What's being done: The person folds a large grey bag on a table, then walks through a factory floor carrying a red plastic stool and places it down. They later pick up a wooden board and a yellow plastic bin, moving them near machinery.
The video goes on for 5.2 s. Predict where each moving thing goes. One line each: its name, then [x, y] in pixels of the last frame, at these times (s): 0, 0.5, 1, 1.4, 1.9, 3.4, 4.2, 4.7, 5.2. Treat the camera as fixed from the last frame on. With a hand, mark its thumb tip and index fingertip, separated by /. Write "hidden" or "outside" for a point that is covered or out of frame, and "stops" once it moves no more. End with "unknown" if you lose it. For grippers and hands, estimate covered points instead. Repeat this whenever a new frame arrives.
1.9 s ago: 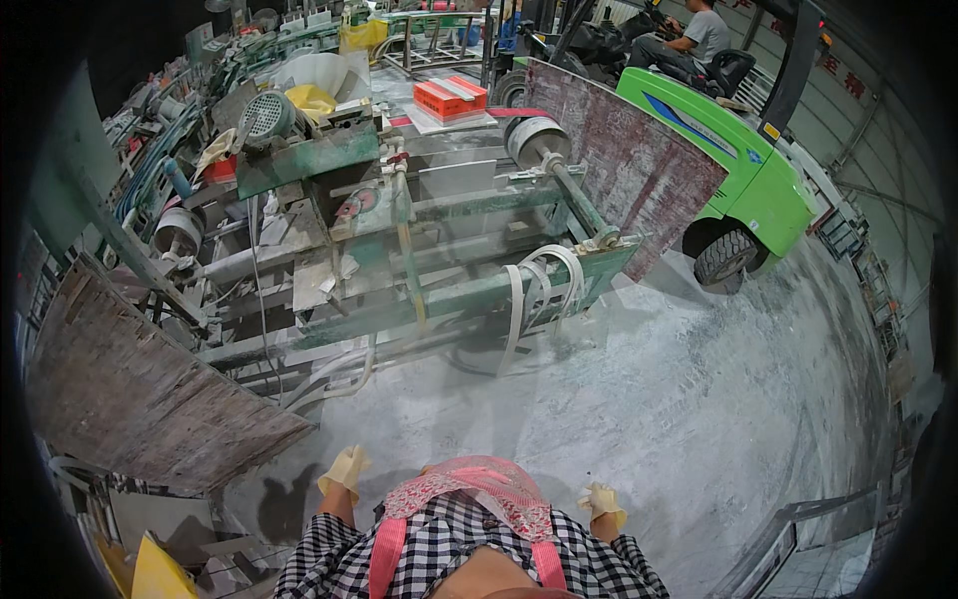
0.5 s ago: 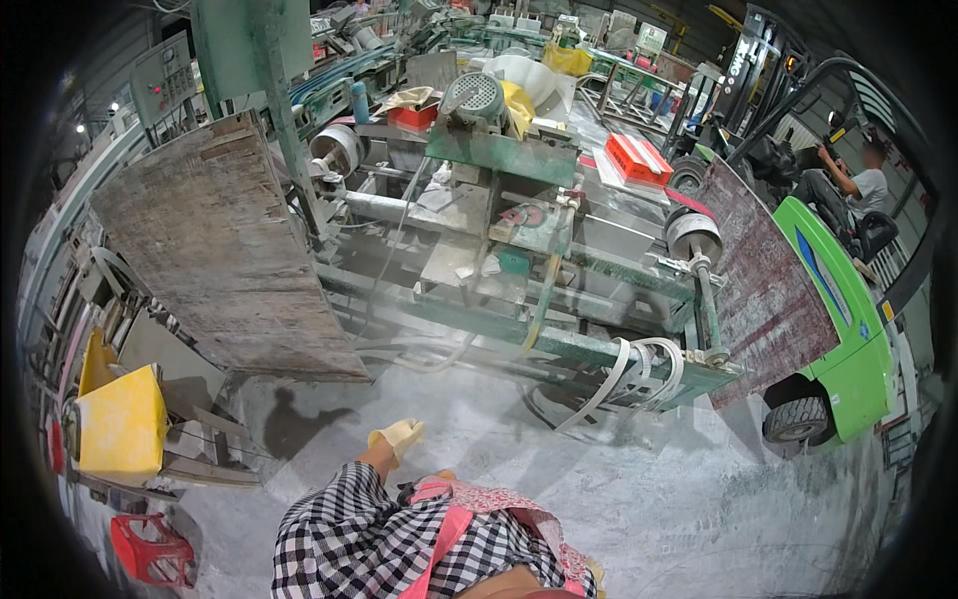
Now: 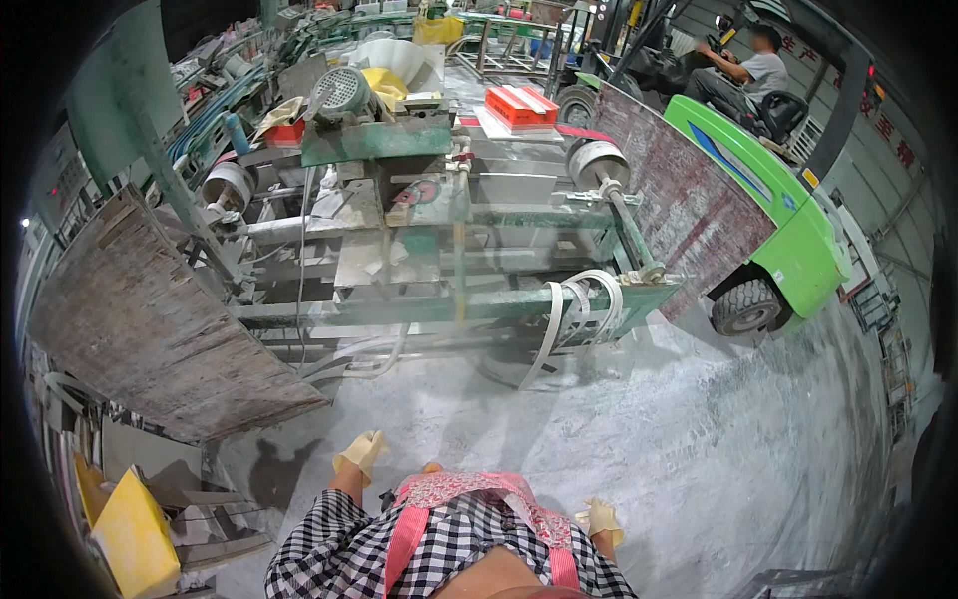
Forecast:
right hand: [592, 497]/[584, 500] [589, 507]/[579, 509] [589, 507]/[578, 511] [582, 505]/[577, 511] stops

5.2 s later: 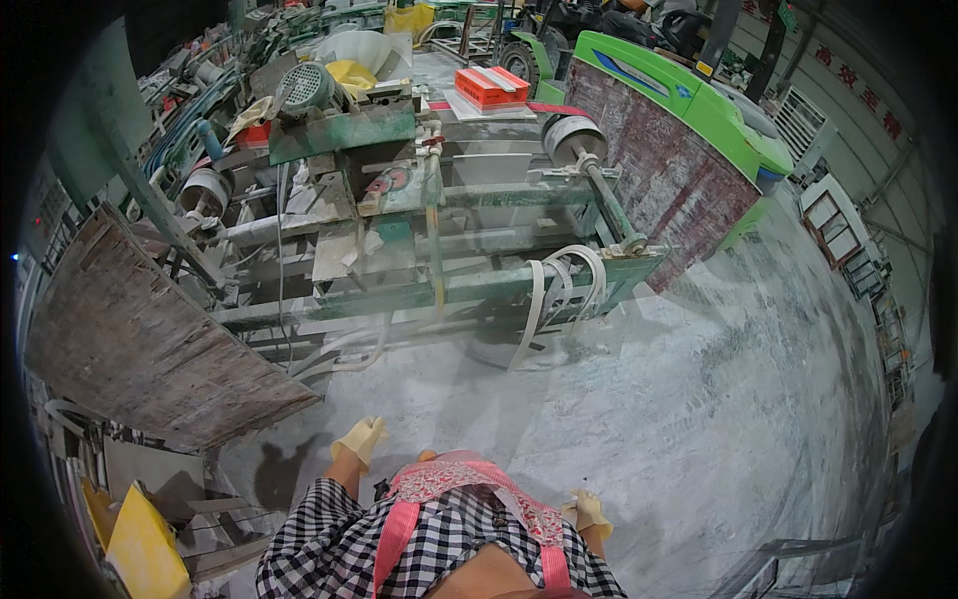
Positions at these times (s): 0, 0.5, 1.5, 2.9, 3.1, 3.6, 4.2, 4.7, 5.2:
left hand: [382, 421]/[382, 427] [382, 421]/[381, 427] [391, 420]/[386, 425] [388, 408]/[387, 416] [388, 407]/[388, 415] [389, 405]/[388, 411] [391, 399]/[390, 406] [392, 395]/[391, 402] [394, 391]/[392, 400]
right hand: [577, 488]/[567, 489] [575, 486]/[568, 490] [572, 478]/[569, 477] [576, 471]/[570, 476] [576, 472]/[570, 477] [572, 471]/[570, 477] [573, 468]/[567, 470] [566, 466]/[563, 470] [570, 460]/[565, 463]

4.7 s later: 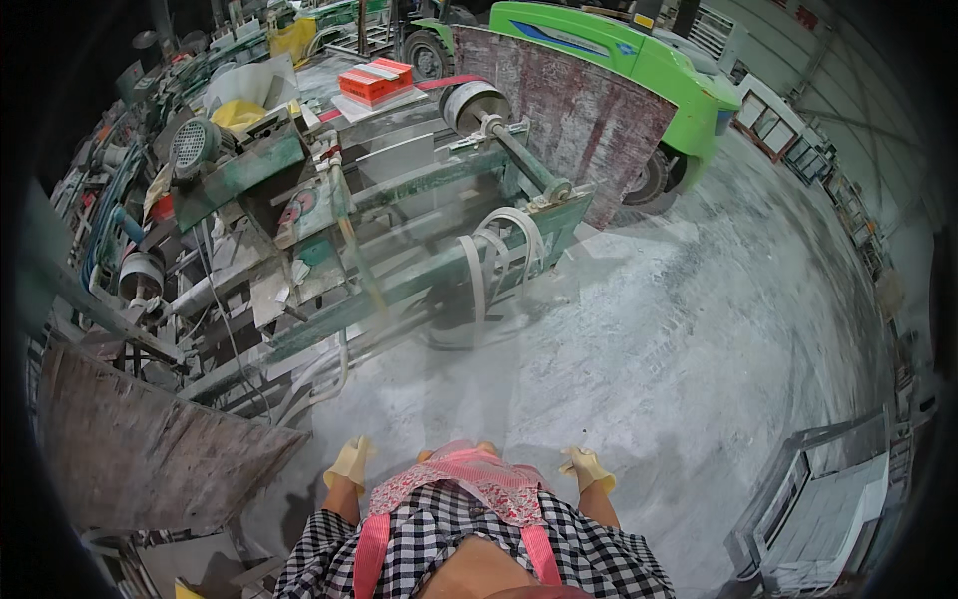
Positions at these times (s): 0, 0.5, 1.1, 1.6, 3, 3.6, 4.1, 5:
weathered brown wooden board: [147, 449] [147, 449] [147, 449] [147, 449] [147, 449] [147, 449] [147, 449] [146, 557]
left hand: [366, 438]/[369, 443] [366, 433]/[369, 440] [367, 426]/[369, 431] [355, 490]/[359, 489] outside outside outside outside
right hand: [564, 448]/[562, 452] [566, 441]/[562, 445] [569, 438]/[563, 445] [528, 368]/[534, 383] [295, 528]/[316, 527] [234, 508]/[250, 515] [119, 397]/[119, 377] [91, 422]/[93, 397]

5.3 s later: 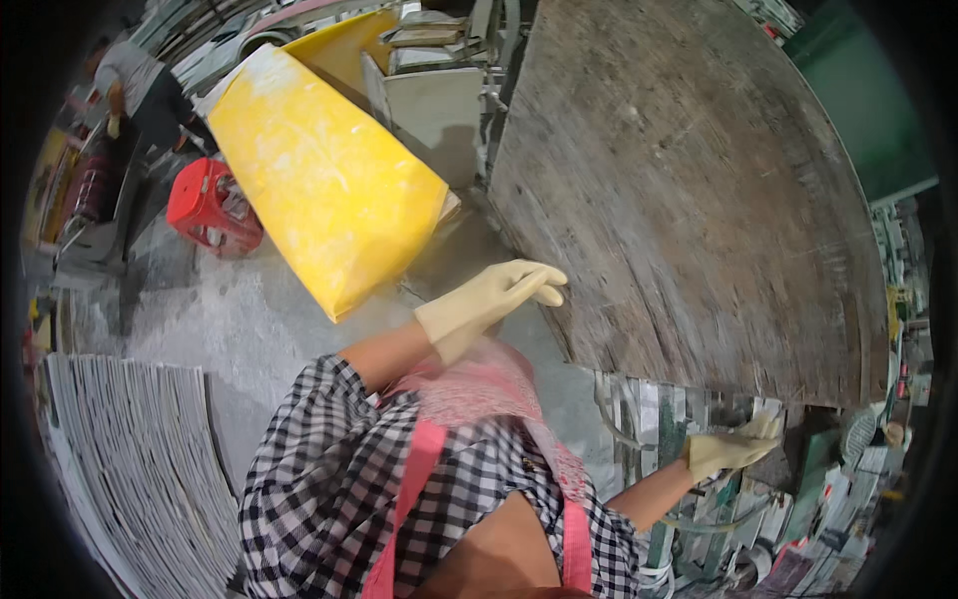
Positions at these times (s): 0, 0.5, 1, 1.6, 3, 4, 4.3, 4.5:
weathered brown wooden board: [689, 217] [689, 217] [682, 252] [490, 334] [640, 569] [669, 477] [644, 470] [644, 470]
left hand: [543, 277]/[558, 282] [367, 305]/[388, 299] [482, 267]/[507, 264] [345, 134]/[336, 103] outside/[733, 597] [398, 428]/[395, 419] [287, 427]/[291, 426] [273, 413]/[277, 410]
right hand: [768, 434]/[773, 410] [724, 404]/[721, 396] [813, 367]/[811, 352] [587, 464]/[606, 446] outside outside [592, 532]/[595, 533] [507, 453]/[501, 451]

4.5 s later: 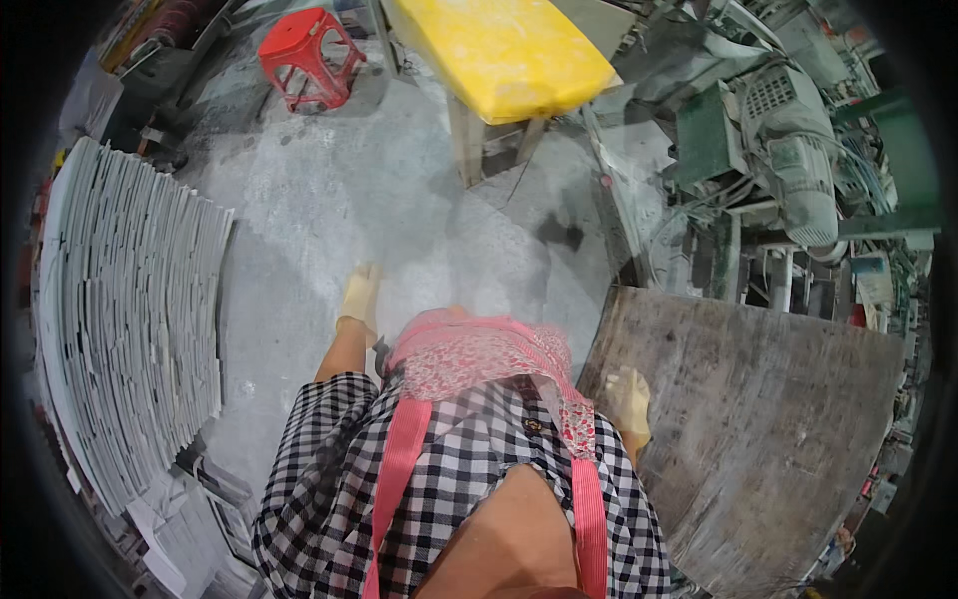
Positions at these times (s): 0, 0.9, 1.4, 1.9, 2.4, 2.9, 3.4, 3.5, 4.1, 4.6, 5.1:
yellow plastic-covered stand: [501, 52] [501, 52] [501, 52] [470, 44] [472, 45] [456, 36] stops
left hand: [374, 267]/[375, 267] [301, 50]/[314, 62] outside outside outside [474, 79]/[486, 91] [598, 183]/[605, 198] [622, 189]/[617, 204] [713, 170]/[711, 180] [714, 105]/[715, 103] [712, 134]/[718, 126]
right hand: [633, 373]/[622, 372] [390, 43]/[381, 68] [416, 12]/[408, 27] [469, 94]/[463, 96] [499, 138]/[487, 134] [472, 295]/[467, 277] [637, 302]/[609, 294] [669, 300]/[641, 296] [813, 260]/[795, 251] [844, 146]/[847, 160] [813, 138]/[819, 149]

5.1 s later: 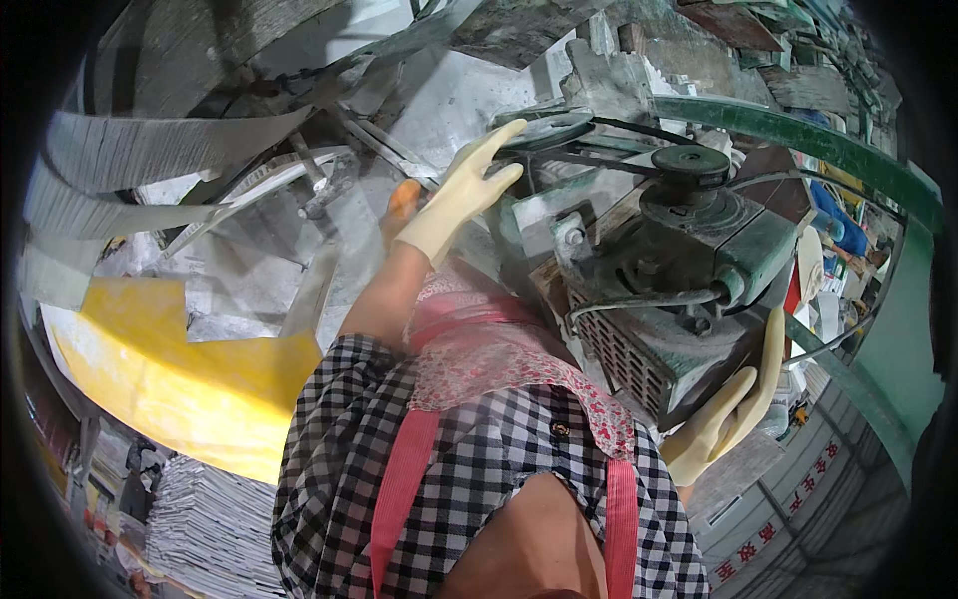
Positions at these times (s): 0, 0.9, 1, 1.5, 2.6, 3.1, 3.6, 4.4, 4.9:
black drive belt: [606, 150] [582, 169] [584, 170] [582, 167] [599, 164] [623, 153] [580, 141] stops
left hand: [516, 169]/[525, 126] [518, 169]/[540, 163] [502, 171]/[533, 163] [510, 159]/[530, 151] [581, 193]/[598, 158] [592, 167]/[595, 178] [518, 122]/[546, 111] [513, 153]/[499, 161] [611, 130]/[598, 141]
right hand: [757, 367]/[780, 320] [725, 378]/[744, 341] [728, 374]/[747, 338] [732, 372]/[757, 330] [717, 360]/[741, 318] [718, 337]/[742, 296] [713, 314]/[737, 276] [716, 305]/[738, 268] [710, 299]/[730, 263]

